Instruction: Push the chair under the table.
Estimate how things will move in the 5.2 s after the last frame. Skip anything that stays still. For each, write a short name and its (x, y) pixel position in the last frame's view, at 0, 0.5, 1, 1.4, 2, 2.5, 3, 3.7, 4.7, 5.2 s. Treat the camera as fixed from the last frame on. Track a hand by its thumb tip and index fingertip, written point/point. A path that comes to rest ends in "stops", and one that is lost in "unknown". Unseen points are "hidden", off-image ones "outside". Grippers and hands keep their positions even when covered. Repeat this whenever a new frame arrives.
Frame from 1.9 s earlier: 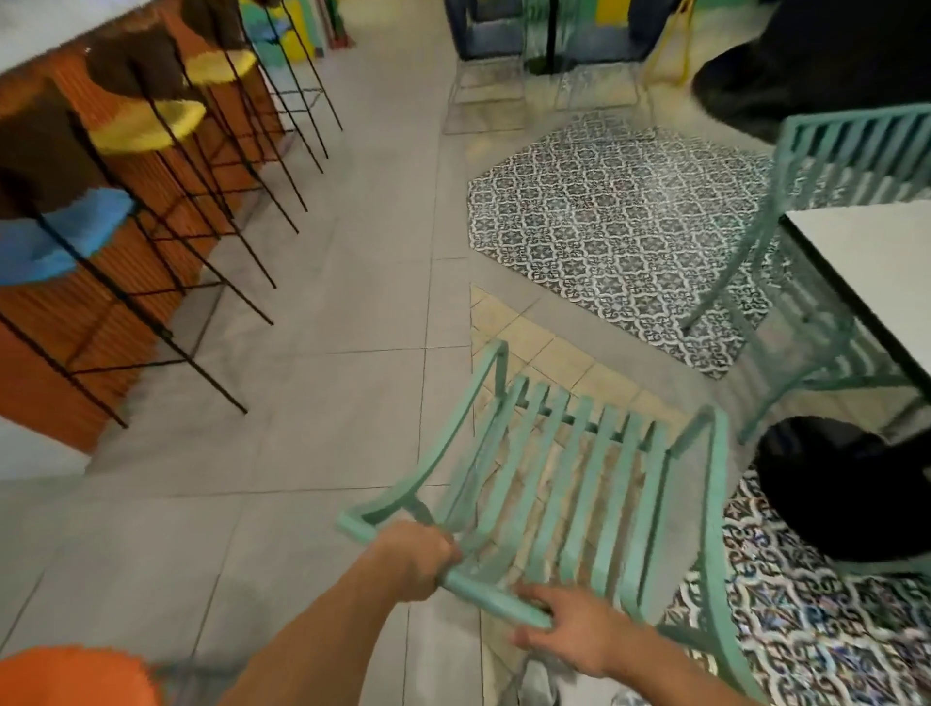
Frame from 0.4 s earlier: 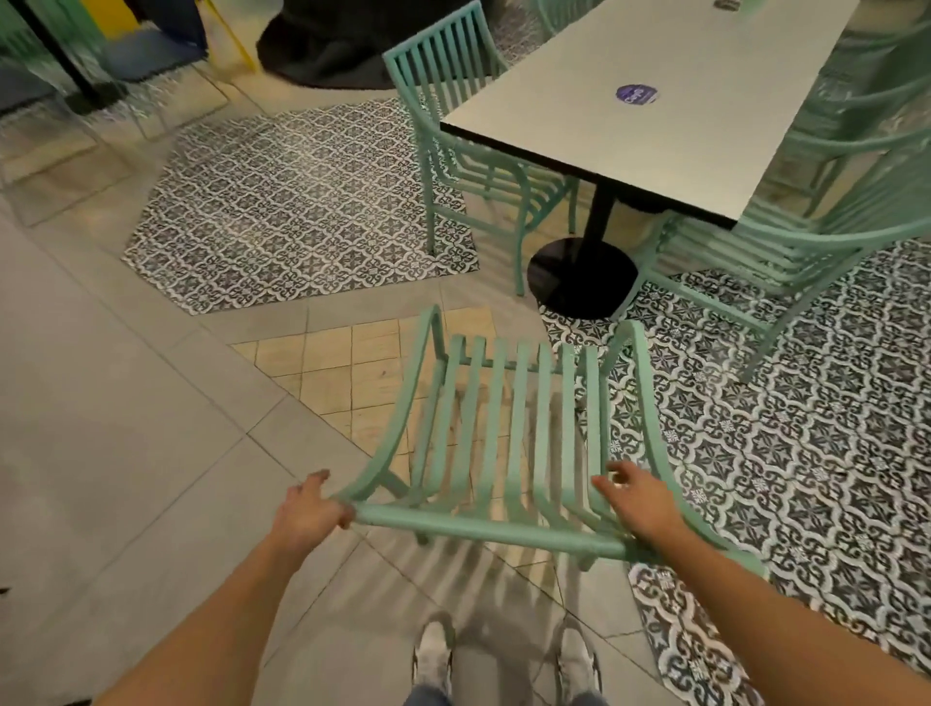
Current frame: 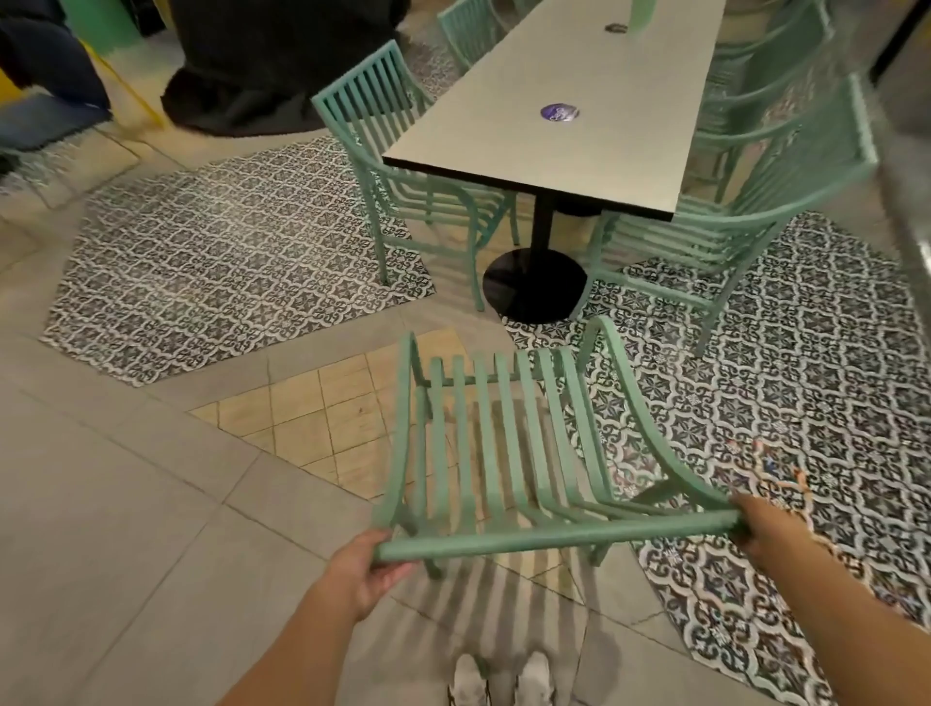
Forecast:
mint green slatted armchair: (509, 459) (483, 444) (456, 426) (453, 428) (459, 388) (475, 352) (480, 328) (486, 314) stops
left hand: (397, 536)/(398, 534) (326, 479)/(322, 486) (267, 408)/(269, 415) (267, 402)/(272, 409) (292, 348)/(295, 356) (324, 297)/(323, 308) (342, 270)/(341, 284) (355, 253)/(352, 267) stops
right hand: (726, 505)/(727, 523) (651, 514)/(654, 527) (541, 516)/(548, 522) (534, 514)/(534, 521) (525, 442)/(528, 439) (531, 373)/(540, 383) (542, 338)/(545, 348) (548, 309)/(547, 324) stops

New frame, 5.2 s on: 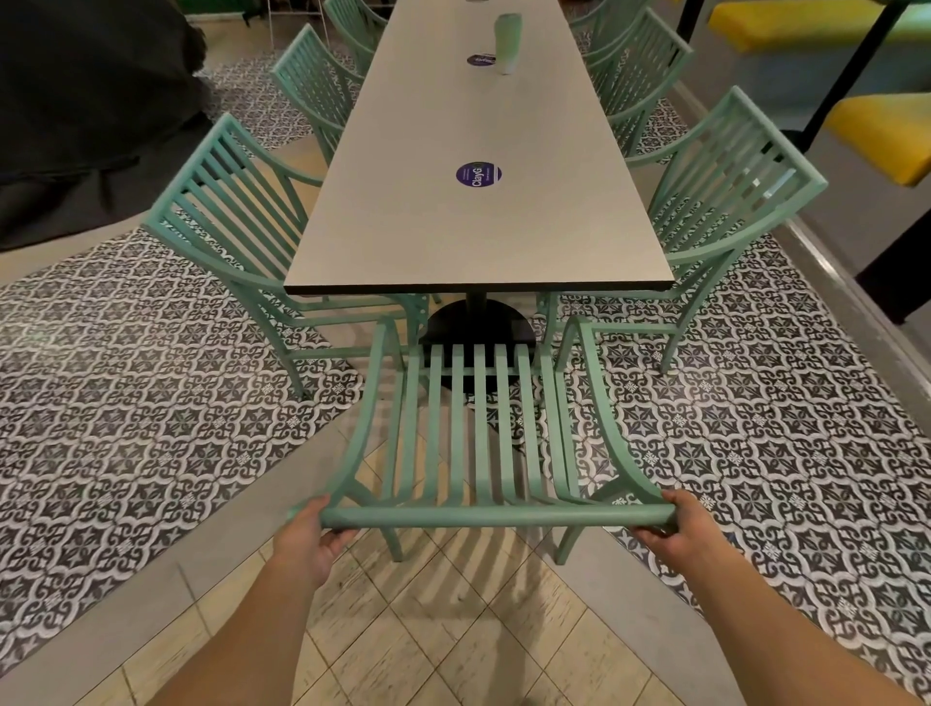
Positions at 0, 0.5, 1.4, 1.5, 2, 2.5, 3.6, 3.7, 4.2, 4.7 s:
mint green slatted armchair: (480, 437) (480, 437) (483, 441) (483, 441) (483, 441) (504, 420) stops
left hand: (335, 494)/(330, 500) (337, 495)/(329, 504) (339, 508)/(334, 512) (340, 509)/(335, 511) (342, 511)/(337, 513) (371, 479)/(354, 464) (807, 303)/(783, 289) (823, 276)/(799, 264) (874, 161)/(848, 154) (829, 133)/(800, 133)
right hand: (655, 490)/(646, 496) (657, 493)/(650, 497) (665, 501)/(656, 509) (665, 501)/(657, 510) (665, 497)/(656, 505) (710, 509)/(733, 504) outside outside outside (871, 108)/(854, 86)

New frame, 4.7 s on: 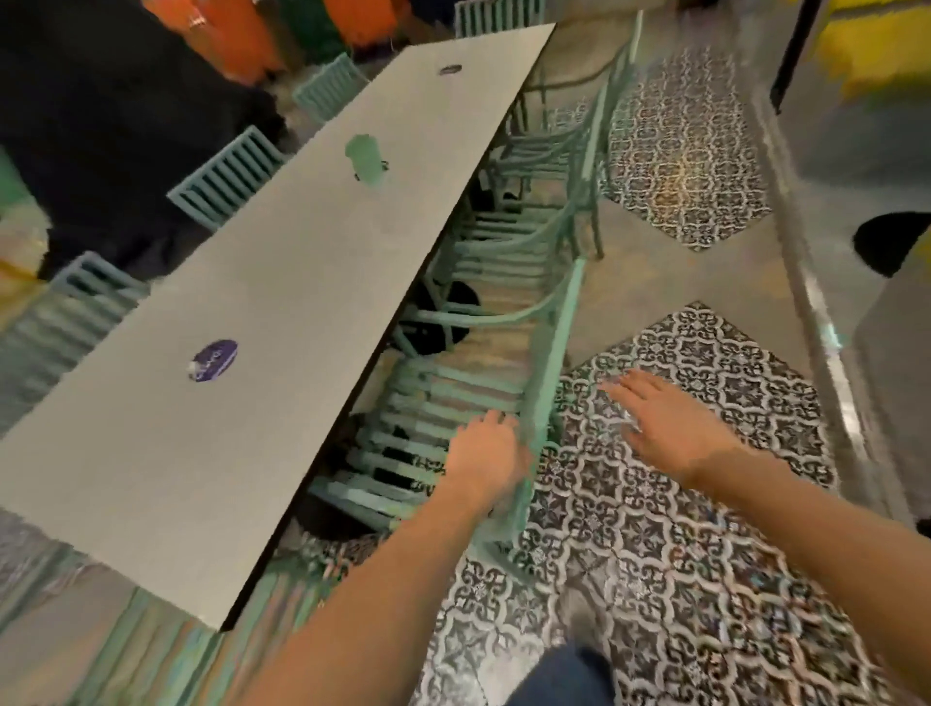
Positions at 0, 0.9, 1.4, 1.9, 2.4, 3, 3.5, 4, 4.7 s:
mint green slatted armchair: (458, 429) (472, 408) (479, 396) (485, 401) (495, 404) (476, 418) (458, 423) (445, 433) (434, 445)
left hand: (528, 445)/(512, 419) (547, 400)/(534, 419) (544, 414)/(536, 423) (544, 437)/(532, 446) (473, 515)/(475, 553) (499, 552)/(505, 548) (481, 544)/(493, 533) (472, 552)/(483, 541) (462, 558)/(471, 552)
right hand: (614, 415)/(598, 365) (556, 317)/(535, 314) (568, 319)/(558, 323) (568, 336)/(557, 340) (555, 311)/(547, 286) (554, 307)/(561, 306) (541, 300)/(546, 298) (536, 306)/(539, 308) (531, 297)/(536, 307)

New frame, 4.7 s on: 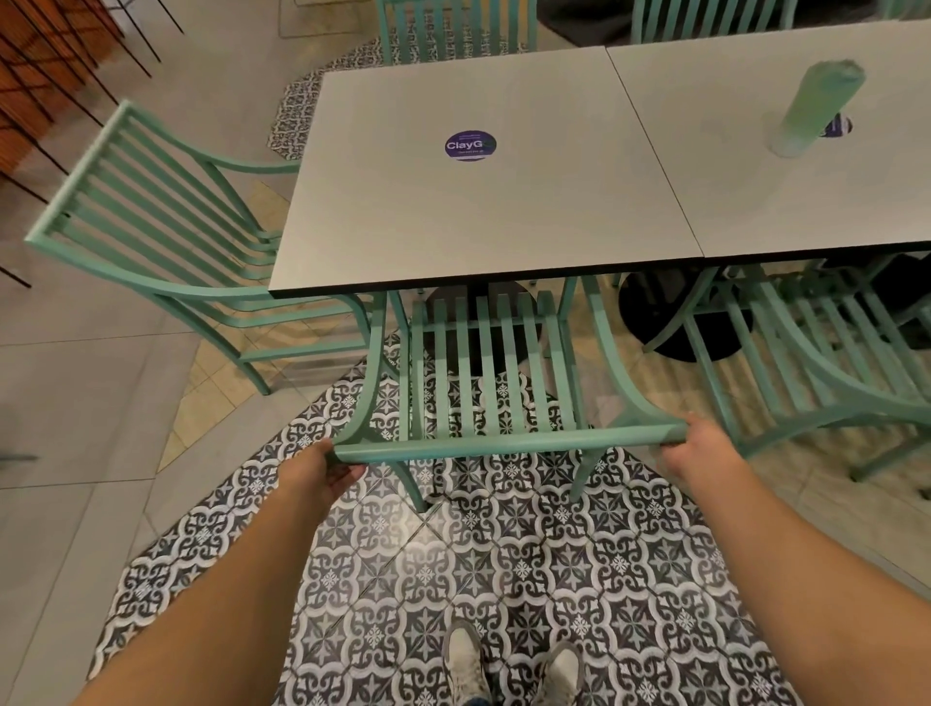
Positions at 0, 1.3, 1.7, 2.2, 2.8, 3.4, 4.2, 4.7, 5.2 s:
mint green slatted armchair: (818, 344) (818, 344) (818, 344) (818, 344) (883, 360) (924, 354) outside outside outside
left hand: (335, 443)/(346, 450) (375, 416)/(365, 427) (571, 409)/(548, 401) outside outside outside outside (909, 386)/(846, 404) (921, 404)/(905, 414)
right hand: (679, 411)/(669, 424) (766, 462)/(759, 467) outside outside outside outside outside outside outside

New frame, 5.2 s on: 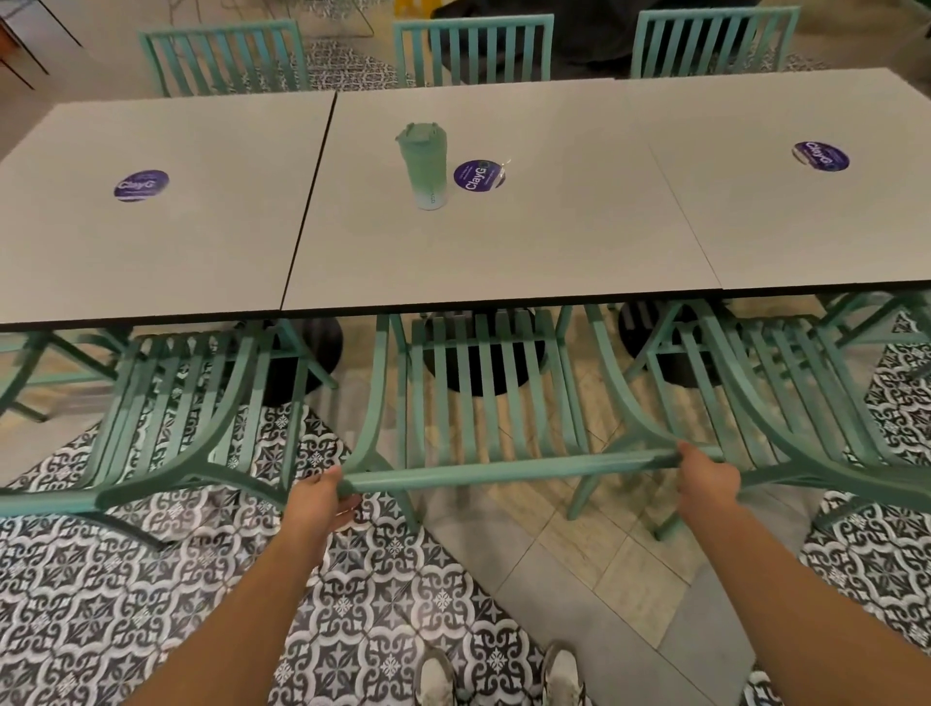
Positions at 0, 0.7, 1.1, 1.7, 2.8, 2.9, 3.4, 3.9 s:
mint green slatted armchair: (495, 405) (496, 388) (497, 387) (500, 384) (472, 383) stops
left hand: (340, 473)/(351, 480) (346, 447)/(352, 456) (349, 444)/(355, 452) (354, 445)/(362, 459) outside outside outside outside
right hand: (680, 440)/(698, 457) (684, 422)/(696, 442) (687, 423)/(701, 442) (688, 421)/(697, 445) outside/(34, 451) outside/(20, 443) outside/(1, 438) (6, 515)/(66, 490)

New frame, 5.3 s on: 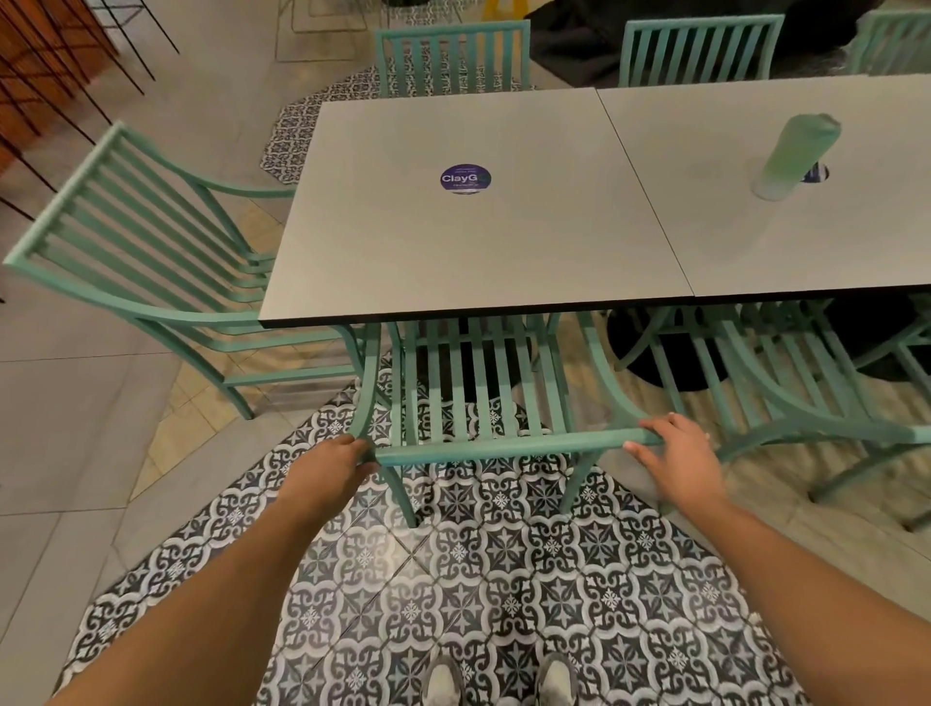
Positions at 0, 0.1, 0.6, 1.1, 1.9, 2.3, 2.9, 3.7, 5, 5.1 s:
left hand: (378, 458)/(373, 453) (381, 457)/(375, 452) (381, 457)/(377, 452) (374, 460)/(369, 452) (528, 438)/(522, 410) (887, 520)/(874, 480) outside outside outside outside
right hand: (625, 443)/(637, 423) (628, 441)/(639, 421) (627, 443)/(638, 421) (623, 445)/(637, 425) (714, 501)/(736, 474) outside outside outside outside outside

